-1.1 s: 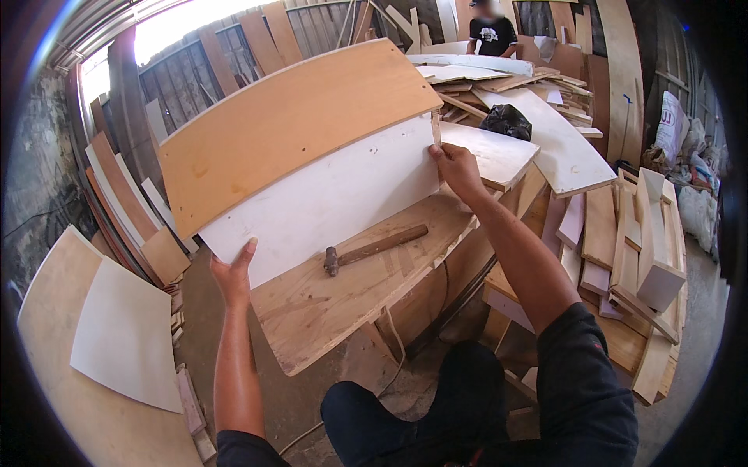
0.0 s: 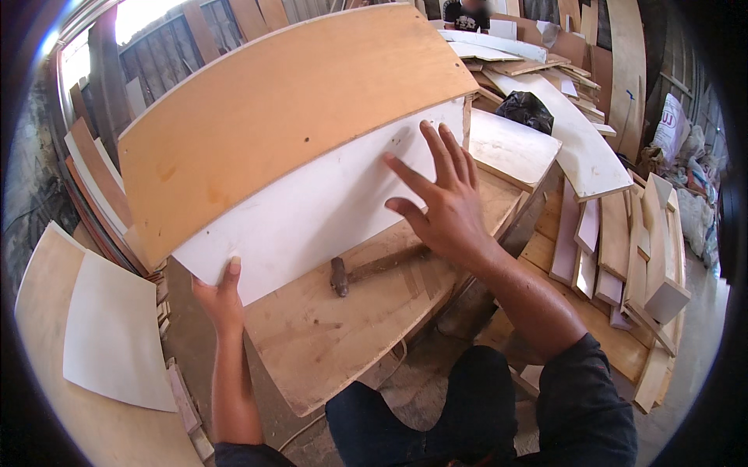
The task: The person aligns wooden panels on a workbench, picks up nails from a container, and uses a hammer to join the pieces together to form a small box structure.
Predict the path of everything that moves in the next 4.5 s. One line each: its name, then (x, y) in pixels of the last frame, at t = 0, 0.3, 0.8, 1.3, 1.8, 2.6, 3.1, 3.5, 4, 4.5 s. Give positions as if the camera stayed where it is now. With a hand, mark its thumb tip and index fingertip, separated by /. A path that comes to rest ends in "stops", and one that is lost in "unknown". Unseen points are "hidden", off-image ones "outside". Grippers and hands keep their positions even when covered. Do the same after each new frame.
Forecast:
wooden box with white and tan panels: (304, 158) (302, 158) (316, 145) stops
small bunch of nails: hidden hidden hidden hidden hidden hidden hidden (233, 160) (214, 136) (160, 107)
left hand: (235, 258)/(215, 245) (248, 286)/(227, 277) (191, 303)/(207, 305) (127, 250)/(144, 246) (133, 188)/(144, 190) (211, 165)/(213, 164) (222, 177)/(229, 167) (222, 161)/(228, 152) (214, 141)/(215, 136) (166, 114)/(169, 105)
right hand: (391, 204)/(392, 153) (379, 205)/(394, 143) (279, 270)/(289, 205) (121, 246)/(125, 202) (130, 187)/(136, 172) (218, 154)/(224, 151) (242, 163)/(244, 163) (235, 162)/(238, 158) (213, 136)/(217, 127) (153, 104)/(153, 100)

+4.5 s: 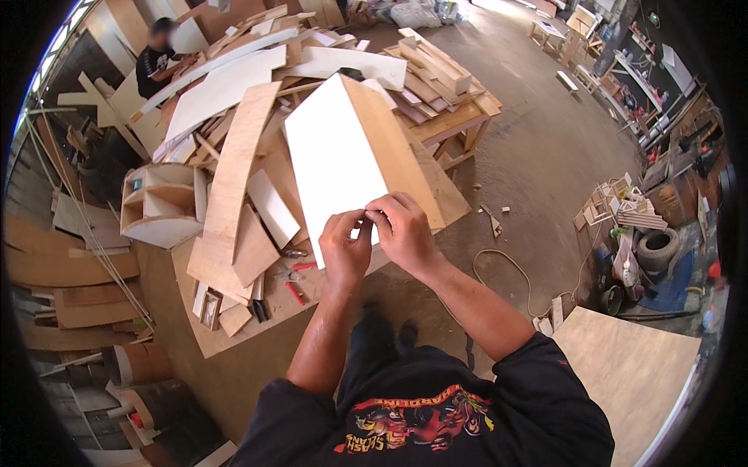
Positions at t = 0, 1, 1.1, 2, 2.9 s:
hammer with wooden handle: hidden (411, 185) (410, 187) (419, 162) (417, 160)
small bunch of nails: (365, 216) (385, 149) (387, 149) (364, 158) (358, 159)
left hand: (363, 218)/(361, 211) (390, 145)/(384, 149) (391, 144)/(385, 148) (367, 154)/(365, 158) (363, 155)/(360, 161)
right hand: (372, 213)/(372, 210) (415, 181)/(409, 180) (414, 182)/(408, 181) (432, 161)/(425, 158) (431, 162)/(423, 158)

